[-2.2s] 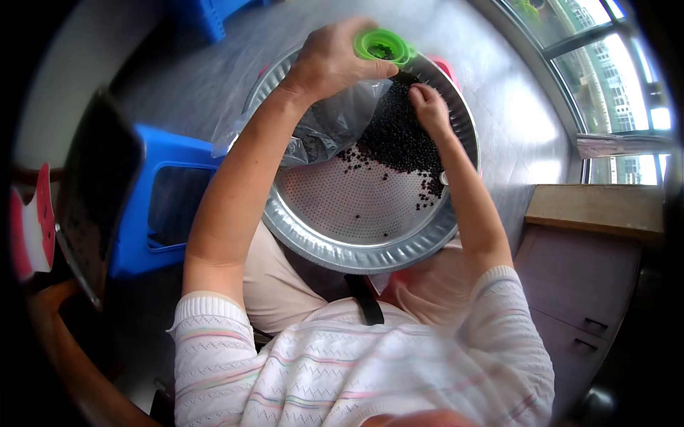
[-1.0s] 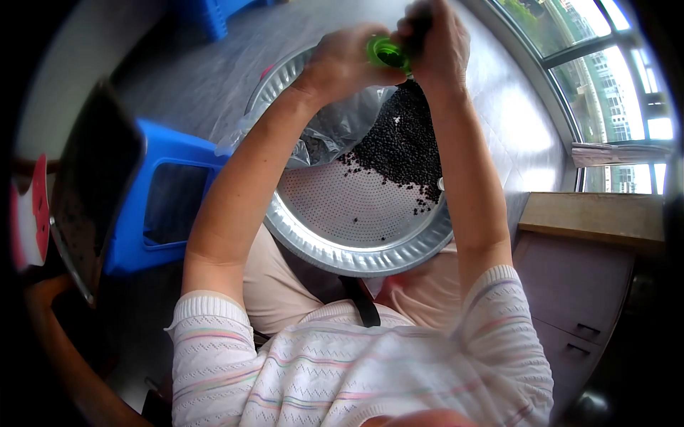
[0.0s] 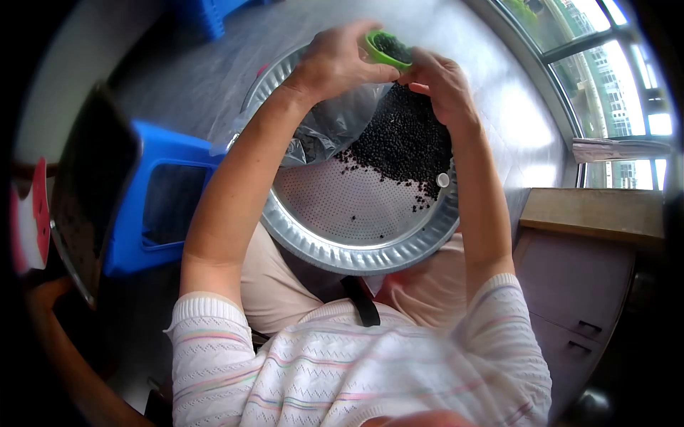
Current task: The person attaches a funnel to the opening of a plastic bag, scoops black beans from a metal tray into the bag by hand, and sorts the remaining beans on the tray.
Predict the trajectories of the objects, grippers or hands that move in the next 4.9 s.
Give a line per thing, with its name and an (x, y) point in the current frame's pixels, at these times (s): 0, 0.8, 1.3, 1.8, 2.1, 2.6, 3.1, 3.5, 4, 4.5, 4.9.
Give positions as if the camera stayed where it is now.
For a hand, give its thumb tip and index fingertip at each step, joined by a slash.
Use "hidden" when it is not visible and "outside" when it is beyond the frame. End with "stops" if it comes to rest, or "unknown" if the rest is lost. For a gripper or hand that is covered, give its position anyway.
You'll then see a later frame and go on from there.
black beans: (404, 137) (404, 137) (404, 137) (404, 137) (404, 137) (404, 137) (415, 135) (425, 121) (419, 25) (419, 31) (406, 138)
left hand: (391, 74)/(377, 29) (391, 79)/(381, 32) (397, 77)/(383, 32) (393, 79)/(381, 34) (385, 78)/(377, 34) (397, 77)/(381, 30) (413, 57)/(393, 42) (396, 78)/(381, 36) (393, 76)/(388, 41) (394, 77)/(386, 41) (399, 80)/(383, 36)
right hand: (416, 48)/(400, 61) (417, 47)/(402, 57) (416, 52)/(404, 65) (412, 48)/(400, 60) (417, 44)/(402, 56) (416, 47)/(401, 59) (403, 132)/(410, 131) (431, 95)/(423, 115) outside outside/(425, 7) (434, 65)/(415, 78)

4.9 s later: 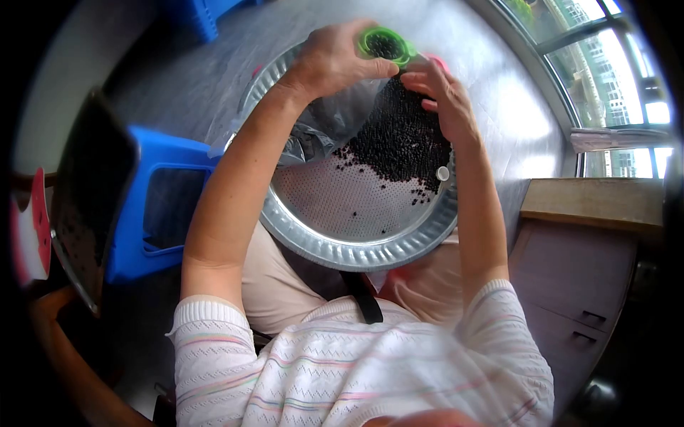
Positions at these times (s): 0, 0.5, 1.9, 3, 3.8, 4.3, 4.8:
green plastic funnel: (385, 47) (384, 44) (390, 48) (411, 57) (393, 161) (385, 186) (407, 195)
clear plastic spout bag with yellow handle: (325, 122) (323, 118) (322, 118) (322, 118) (370, 112) (317, 122) (313, 124)
left hand: (396, 74)/(379, 30) (373, 75)/(370, 26) (351, 61)/(347, 53) (348, 61)/(348, 52) (401, 121)/(413, 113) (365, 203)/(369, 198) (296, 82)/(294, 65)
right hand: (431, 58)/(412, 72) (414, 33)/(400, 47) (411, 38)/(404, 52) (438, 49)/(424, 57) (403, 154)/(408, 153) (391, 202)/(394, 198) (417, 200)/(419, 201)

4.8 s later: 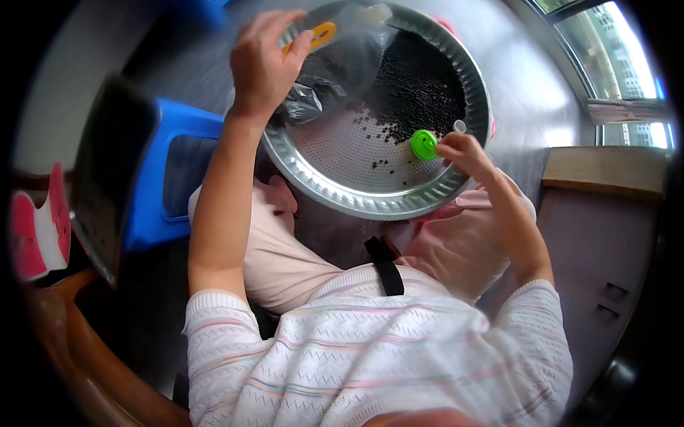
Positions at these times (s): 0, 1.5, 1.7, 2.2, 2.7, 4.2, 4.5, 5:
green plastic funnel: (425, 145) (430, 117) stops
clear plastic spout bag with yellow handle: (326, 73) (330, 67) (339, 63) (340, 66) (338, 78) (341, 86) stops
black beans: (417, 88) (417, 88) (417, 88) (407, 59) outside (407, 1) (406, 3) (405, 12)
left hand: (305, 26)/(302, 12) (346, 14)/(332, 26) (348, 19)/(339, 31) (345, 22)/(331, 17) (383, 30)/(377, 20) (392, 40)/(382, 29) stops
right hand: (436, 149)/(438, 151) (407, 58)/(407, 48) (382, 35)/(384, 25) (385, 55)/(393, 58) outside outside outside outside

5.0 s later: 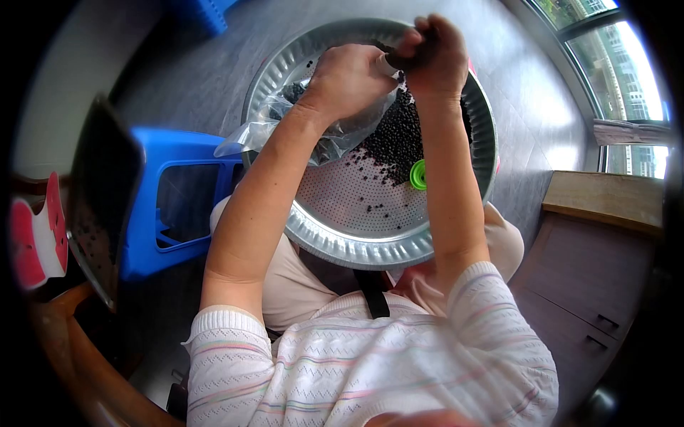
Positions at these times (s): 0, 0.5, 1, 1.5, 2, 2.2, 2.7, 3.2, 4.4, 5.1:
black beans: (415, 53) (415, 132) (415, 132) (411, 117) (437, 33) (426, 31) (416, 42) (412, 53) (409, 144) (400, 137)
left hand: (393, 83)/(386, 68) (386, 77)/(378, 49) (388, 73)/(380, 52) (388, 76)/(387, 46) (391, 79)/(386, 52) (393, 78)/(388, 53) (389, 74)/(387, 55) (391, 76)/(386, 56) (389, 69)/(382, 50) (386, 70)/(379, 51)
right hand: (441, 20)/(429, 23) (416, 67)/(412, 56) (378, 128)/(387, 113) (400, 99)/(402, 110) (454, 14)/(439, 21) (449, 11)/(430, 15) (450, 11)/(430, 15) (457, 23)/(437, 27) (398, 80)/(401, 74) (387, 125)/(395, 129)

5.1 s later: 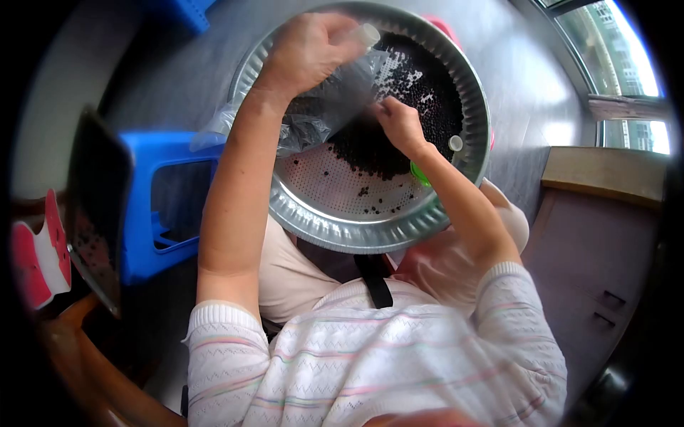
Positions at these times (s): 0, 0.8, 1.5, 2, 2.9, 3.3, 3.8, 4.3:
clear plastic spout bag with yellow handle: (315, 105) (317, 110) (318, 111) (317, 112) (317, 77) (309, 77) (313, 78) (301, 79)
black beans: (387, 115) (405, 11) (404, 20) (418, 100) stops
left hand: (364, 47)/(356, 30) (368, 54)/(361, 31) (370, 53)/(361, 32) (364, 52)/(359, 34) (318, 22)/(309, 3) (292, 14)/outside (286, 18)/(273, 2) (257, 22)/(246, 5)
right hand: (374, 106)/(383, 109) outside outside (433, 11)/(425, 16) (329, 50)/(326, 37) (326, 170)/(316, 149) (363, 98)/(360, 85) (328, 77)/(326, 55)

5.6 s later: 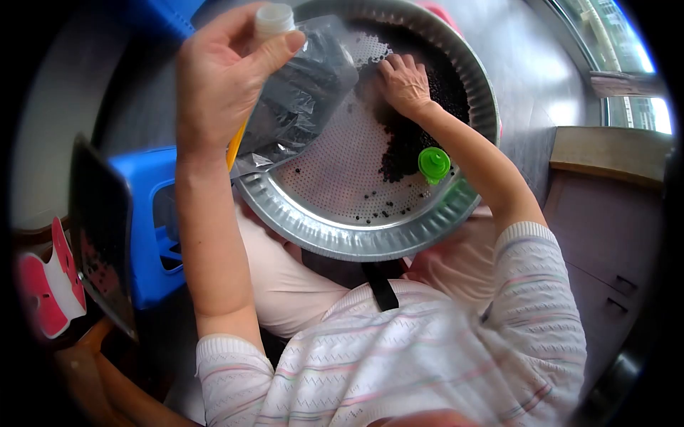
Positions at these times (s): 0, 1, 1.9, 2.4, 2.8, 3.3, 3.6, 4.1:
clear plastic spout bag with yellow handle: (291, 101) (325, 115) (327, 123) (326, 124) (325, 126) (340, 114) (345, 107) (337, 113)
black beans: (419, 94) (424, 7) (412, 5) (408, 2) (404, 10) (436, 92) (436, 92) (418, 86)
left hand: (296, 40)/(282, 13) (385, 59)/(375, 34) (379, 57)/(373, 31) stops
right hand: (375, 78)/(383, 68) outside outside outside outside (373, 85)/(377, 74) (396, 118)/(400, 104) (400, 69)/(404, 78)

